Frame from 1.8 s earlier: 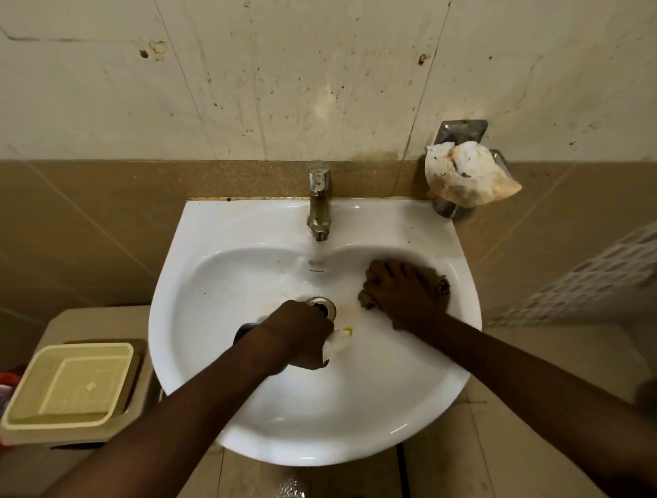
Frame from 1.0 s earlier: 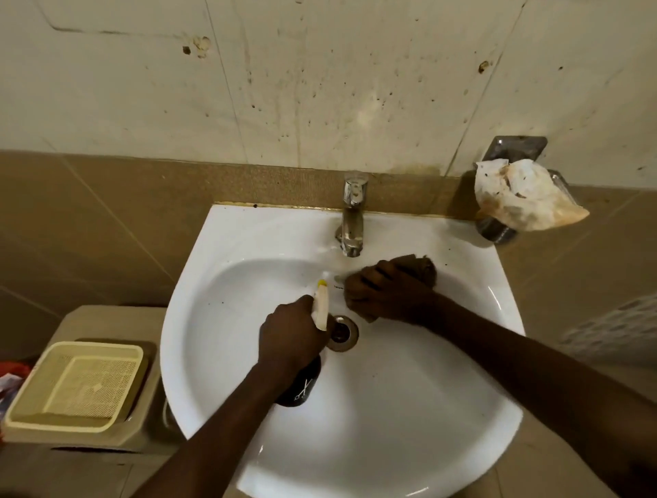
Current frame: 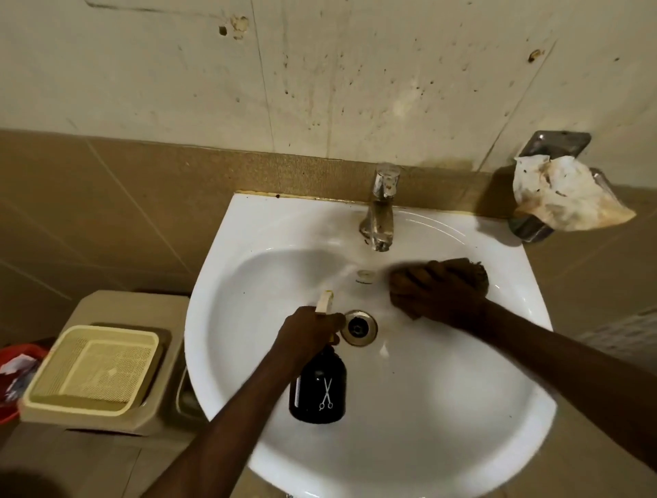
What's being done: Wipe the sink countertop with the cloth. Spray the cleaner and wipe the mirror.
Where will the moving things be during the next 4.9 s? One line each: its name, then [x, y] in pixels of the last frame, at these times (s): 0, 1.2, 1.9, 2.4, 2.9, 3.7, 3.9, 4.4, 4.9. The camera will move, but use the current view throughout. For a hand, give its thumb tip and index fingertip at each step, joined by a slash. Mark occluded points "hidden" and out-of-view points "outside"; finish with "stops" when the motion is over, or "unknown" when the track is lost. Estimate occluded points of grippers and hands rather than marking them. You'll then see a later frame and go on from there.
black spray bottle with scissors logo: [318, 376] [292, 434] [270, 399] [314, 416] [343, 372] [337, 394] [348, 397] hidden hidden
brown cleaning cloth: [452, 279] [393, 368] [432, 347] [458, 333] [452, 299] [419, 340] [492, 338] hidden hidden
left hand: [342, 323]/[338, 331] [355, 403]/[345, 422] [314, 330]/[298, 339] [352, 352]/[336, 346] [387, 319]/[367, 337] [376, 310]/[362, 307] [412, 291]/[391, 293] unknown
right hand: [405, 289]/[399, 284] [346, 362]/[346, 343] unknown

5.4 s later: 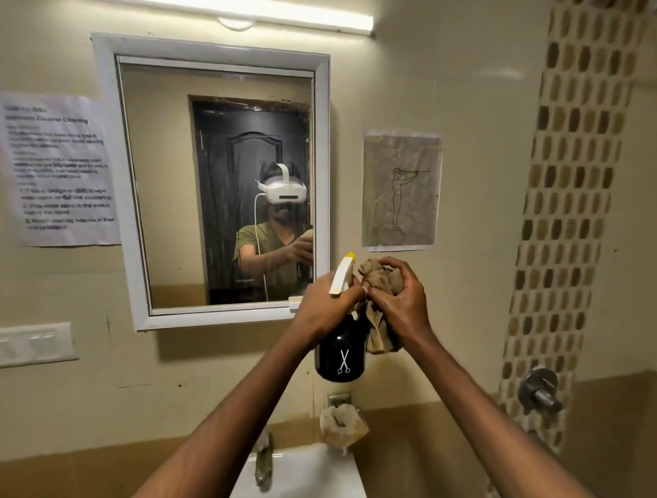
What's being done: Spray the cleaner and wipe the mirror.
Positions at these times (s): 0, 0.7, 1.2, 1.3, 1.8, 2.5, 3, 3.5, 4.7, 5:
black spray bottle with scissors logo: [341, 338] [319, 168] [326, 133] [327, 131] [321, 148] [311, 170] [313, 174] [314, 180] [311, 199] [315, 201]
brown cleaning cloth: [379, 306] [370, 126] [363, 75] [364, 76] [345, 79] [348, 89] [352, 111] [356, 117] [346, 126] [344, 112]
left hand: [361, 286]/[356, 293] [337, 119]/[334, 128] [341, 90]/[337, 98] [338, 88]/[335, 96] [336, 104]/[336, 106] [326, 126]/[326, 132] [331, 129]/[331, 137] [334, 137]/[332, 147] [329, 154]/[327, 165] [333, 157]/[330, 167]
right hand: [362, 288]/[377, 265] [349, 110]/[363, 77] [348, 59]/[355, 23] [350, 61]/[356, 25] [326, 64]/[330, 36] [330, 77]/[329, 54] [331, 103]/[324, 81] [329, 101]/[321, 80] [323, 111]/[319, 86] [324, 92]/[320, 66]

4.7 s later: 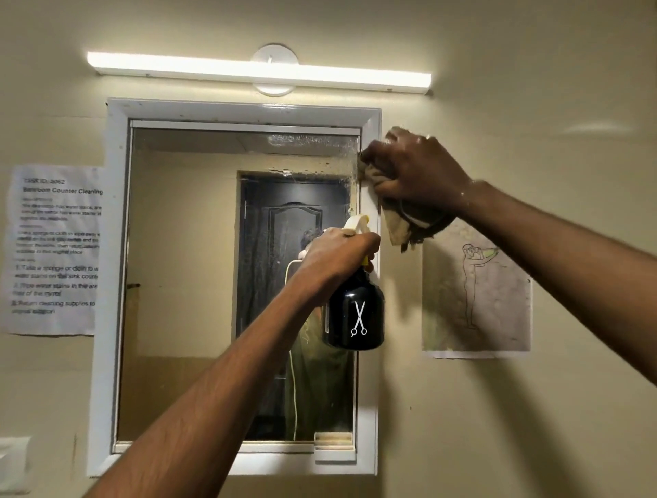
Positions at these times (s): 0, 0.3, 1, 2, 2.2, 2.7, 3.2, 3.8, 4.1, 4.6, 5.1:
black spray bottle with scissors logo: [354, 302] [360, 307] [351, 337] [364, 352] [370, 364] [359, 397] [364, 426] [363, 463] [374, 467] outside outside
brown cleaning cloth: [404, 200] [401, 182] [382, 227] [383, 231] [388, 212] [390, 213] [384, 244] [407, 330] [390, 283] [396, 330] [397, 331]
left hand: [382, 239]/[378, 253] [388, 244]/[383, 257] [387, 257]/[373, 273] [389, 282]/[384, 293] [391, 289]/[387, 304] [378, 315]/[374, 331] [386, 343]/[385, 364] [380, 378]/[383, 386] [388, 381]/[384, 395] [375, 422]/[378, 440] [379, 448]/[373, 467]
right hand: [372, 182]/[367, 153] [374, 160]/[369, 129] [366, 208]/[368, 179] [364, 212]/[365, 185] [369, 190]/[369, 163] [373, 188]/[368, 163] [365, 221]/[363, 197] [378, 316]/[369, 299] [373, 262]/[370, 237] [376, 306]/[369, 284] [375, 308]/[369, 285]

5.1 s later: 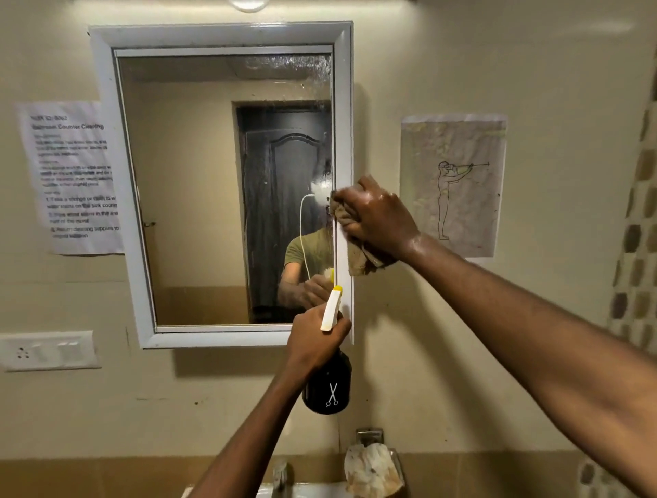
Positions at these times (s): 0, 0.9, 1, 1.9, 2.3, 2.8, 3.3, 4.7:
black spray bottle with scissors logo: [327, 374] [323, 413] [320, 423] [274, 439] [250, 430] [222, 431] [184, 440] [107, 434]
brown cleaning cloth: [362, 234] [365, 280] [367, 313] [381, 344] [352, 348] [343, 355] [307, 354] [237, 354]
left hand: [344, 316]/[340, 328] [340, 363]/[337, 370] [340, 373]/[337, 378] [293, 388]/[294, 394] [275, 381]/[276, 386] [246, 383]/[245, 390] [208, 389]/[208, 395] [133, 380]/[135, 384]
right hand: [344, 216]/[340, 196] [349, 259]/[341, 242] [350, 298]/[342, 283] [355, 348]/[339, 347] [317, 342]/[308, 343] [307, 344]/[298, 343] [284, 348]/[265, 342] [206, 354]/[192, 349]

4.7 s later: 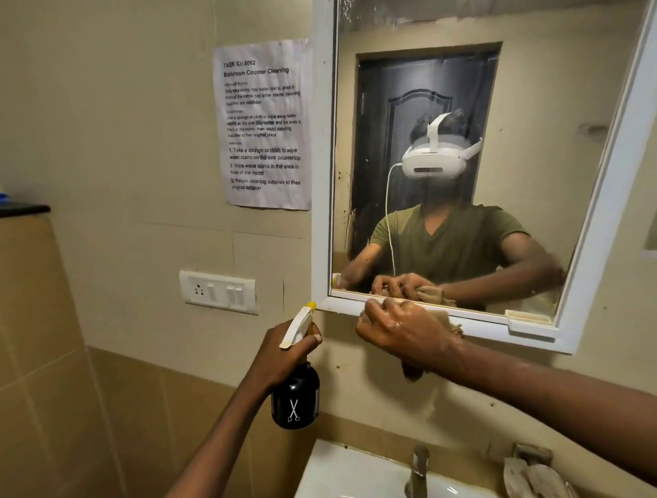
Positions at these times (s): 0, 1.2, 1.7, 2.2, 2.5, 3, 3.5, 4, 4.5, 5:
black spray bottle with scissors logo: [296, 387] [242, 279] [246, 262] [247, 224] [251, 231] [245, 194] [248, 174] [255, 150] [246, 133] [265, 115]
brown cleaning cloth: [419, 334] [309, 279] [313, 274] [309, 265] [303, 255] [309, 201] [312, 176] [310, 185] [309, 75] [307, 170]
left hand: [315, 339]/[316, 343] [271, 238]/[274, 251] [282, 219]/[285, 231] [278, 178]/[279, 188] [279, 185]/[283, 197] [270, 145]/[272, 151] [273, 117]/[276, 126] [274, 94]/[278, 97] [266, 62]/[261, 66] [281, 46]/[285, 50]
right hand: [382, 326]/[369, 318] [297, 243]/[305, 237] [301, 244]/[309, 228] [299, 231]/[307, 221] [289, 216]/[301, 211] [292, 173]/[302, 151] [292, 141]/[302, 119] [291, 150]/[301, 130] [295, 36]/[307, 6] [289, 122]/[302, 104]

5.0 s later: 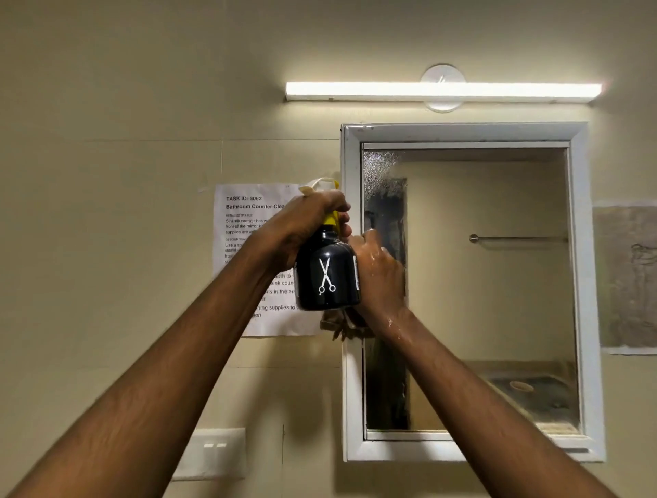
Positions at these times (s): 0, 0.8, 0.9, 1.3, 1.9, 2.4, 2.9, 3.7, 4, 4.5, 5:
black spray bottle with scissors logo: [326, 262] [328, 216] [326, 213] [316, 184] [317, 146] [329, 151] [337, 127] [371, 190] [365, 179] [356, 186] [395, 178]
brown cleaning cloth: [351, 306] [346, 275] [345, 272] [347, 222] [348, 198] [320, 220] [334, 197] [436, 174] [451, 166] [408, 171] [471, 166]
left hand: [348, 209]/[351, 211] [349, 173]/[349, 173] [351, 167]/[351, 173] [338, 137]/[339, 143] [357, 99]/[351, 111] [364, 112]/[356, 119] [382, 80]/[376, 102] [398, 152]/[391, 154] [392, 140]/[387, 144] [386, 141]/[387, 147] [415, 140]/[414, 146]
right hand: [331, 262]/[343, 247] [331, 237]/[345, 219] [333, 228]/[345, 211] [342, 159]/[349, 133] [348, 141]/[357, 111] [336, 155]/[333, 154] [330, 163]/[327, 167] [432, 136]/[457, 111] [445, 128]/[466, 110] [393, 136]/[405, 110] [461, 130]/[476, 108]

